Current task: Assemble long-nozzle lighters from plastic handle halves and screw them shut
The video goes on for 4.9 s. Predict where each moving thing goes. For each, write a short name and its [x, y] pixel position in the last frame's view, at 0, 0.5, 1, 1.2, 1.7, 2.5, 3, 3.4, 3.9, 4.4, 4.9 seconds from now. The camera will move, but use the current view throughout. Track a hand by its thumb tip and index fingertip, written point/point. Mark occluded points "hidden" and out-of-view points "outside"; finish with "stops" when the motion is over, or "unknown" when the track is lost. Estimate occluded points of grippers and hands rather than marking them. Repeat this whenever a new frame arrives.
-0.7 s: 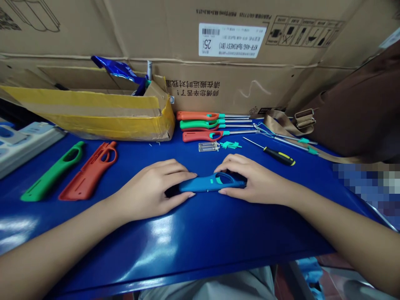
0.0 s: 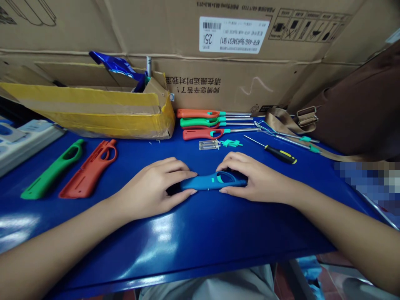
blue long-nozzle lighter: [209, 182] [209, 182] [209, 181] [209, 181] [209, 182] [208, 182] [209, 179] [209, 169] [210, 175] [212, 189] [212, 185]
left hand: [193, 190]/[199, 178] [193, 191]/[199, 179] [194, 189]/[199, 178] [194, 190]/[199, 179] [194, 190]/[200, 179] [194, 190]/[197, 179] [192, 186]/[197, 174] [188, 178]/[189, 172] [200, 181]/[204, 175] [204, 202]/[209, 190] [199, 197]/[204, 182]
right hand: [223, 190]/[217, 176] [223, 189]/[216, 175] [223, 188]/[216, 176] [223, 187]/[216, 175] [223, 188]/[216, 176] [223, 188]/[212, 179] [225, 184]/[215, 174] [231, 169]/[235, 172] [225, 180]/[215, 170] [221, 194]/[211, 185] [225, 190]/[222, 184]

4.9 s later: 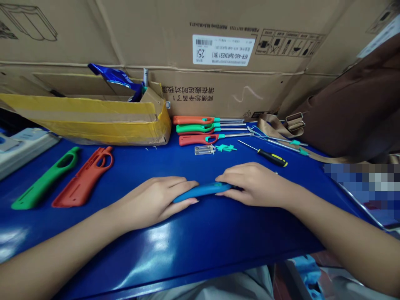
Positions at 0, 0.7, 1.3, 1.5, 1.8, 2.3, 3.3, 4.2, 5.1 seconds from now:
blue long-nozzle lighter: [208, 189] [200, 186] [188, 174] [188, 177] [190, 177] [196, 186] [201, 194] [214, 182] [208, 186]
black and yellow screwdriver: [265, 155] [265, 155] [265, 155] [265, 155] [265, 155] [265, 155] [265, 155] [251, 147] [188, 153]
left hand: [195, 202]/[200, 187] [190, 195]/[193, 181] [181, 185]/[182, 170] [183, 186]/[185, 171] [185, 187]/[189, 171] [198, 188]/[199, 200] [201, 204]/[207, 189] [190, 193]/[193, 181] [192, 197]/[196, 183]
right hand: [220, 194]/[217, 188] [221, 182]/[222, 178] [238, 169]/[236, 159] [235, 167]/[235, 165] [232, 167]/[232, 166] [225, 181]/[219, 176] [224, 187]/[227, 187] [243, 160]/[247, 158] [191, 159]/[185, 155]

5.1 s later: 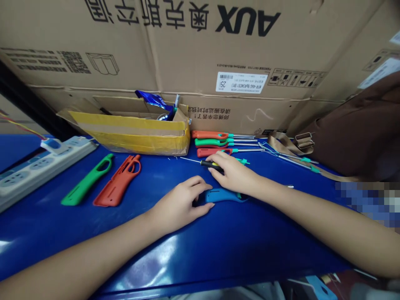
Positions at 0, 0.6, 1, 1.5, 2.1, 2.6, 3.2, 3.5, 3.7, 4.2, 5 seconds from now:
blue long-nozzle lighter: [226, 196] [227, 196] [227, 196] [236, 194] [239, 194] stops
black and yellow screwdriver: [209, 164] [204, 168] [202, 166] [235, 161] [252, 162] [246, 165] [244, 172] [250, 170] [257, 167] [260, 173] [259, 173]
small silver screw: [177, 157] [177, 157] [175, 160] [200, 153] [210, 159] [209, 167] [208, 179] [208, 177] [214, 185] [219, 194] [219, 195]
left hand: [213, 204]/[216, 192] [212, 205]/[215, 191] [212, 206]/[215, 192] [216, 206]/[218, 191] [216, 182]/[218, 178] [203, 173]/[214, 174] [211, 177]/[210, 181] [210, 177]/[209, 179] [216, 185]/[214, 188] [219, 195]/[219, 198] [218, 196]/[218, 199]
right hand: [211, 170]/[205, 165] [206, 171]/[201, 167] [205, 171]/[200, 166] [234, 163]/[231, 158] [253, 156]/[244, 157] [252, 160]/[244, 162] [247, 165]/[241, 169] [253, 162]/[249, 166] [261, 153]/[258, 163] [261, 154]/[258, 167] [259, 156]/[257, 169]

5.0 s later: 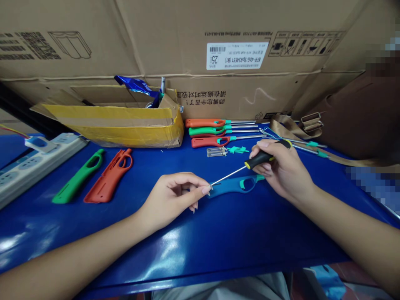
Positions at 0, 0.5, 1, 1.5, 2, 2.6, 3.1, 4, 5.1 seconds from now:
black and yellow screwdriver: [253, 163] [258, 169] [251, 157] [242, 148] [236, 159] [233, 162] [233, 163] [230, 164] [223, 166]
left hand: [210, 190]/[210, 193] [207, 194]/[212, 194] [203, 189]/[207, 190] [212, 201]/[214, 178] [213, 203]/[218, 187] stops
right hand: [256, 143]/[253, 157] [256, 146]/[255, 163] [242, 126]/[243, 156] [234, 130]/[240, 123] [225, 151]/[235, 145] [222, 160]/[231, 150] [218, 164]/[228, 152] [215, 173]/[224, 143] [223, 175]/[215, 142]

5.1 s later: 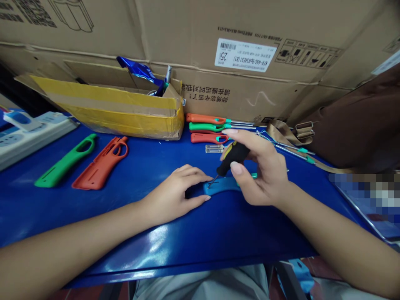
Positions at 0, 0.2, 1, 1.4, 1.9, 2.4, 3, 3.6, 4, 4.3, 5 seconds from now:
black and yellow screwdriver: [229, 159] [232, 158] [235, 163] [238, 166] [235, 163] [233, 161] [232, 159] [230, 158] [228, 153] [231, 158] [231, 158]
right hand: [226, 169]/[225, 134] [221, 169]/[228, 131] [225, 166]/[229, 138] [224, 177]/[228, 148] [234, 171]/[233, 138] [238, 163]/[231, 139] [241, 163]/[230, 132] [231, 170]/[222, 132] [233, 157]/[222, 127] [235, 161]/[220, 135] [230, 170]/[218, 138]

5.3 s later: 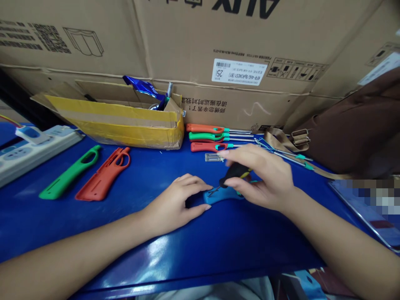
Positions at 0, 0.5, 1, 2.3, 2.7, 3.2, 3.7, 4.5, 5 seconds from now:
black and yellow screwdriver: [234, 173] [228, 169] [235, 180] [227, 166] [229, 169] [230, 173] [227, 175] [226, 173] [229, 171]
right hand: [227, 182]/[218, 156] [234, 178]/[220, 151] [226, 187]/[221, 168] [230, 169]/[216, 149] [232, 172]/[218, 156] [228, 181]/[215, 161] [222, 187]/[214, 165] [220, 184]/[218, 160] [221, 182]/[220, 156]

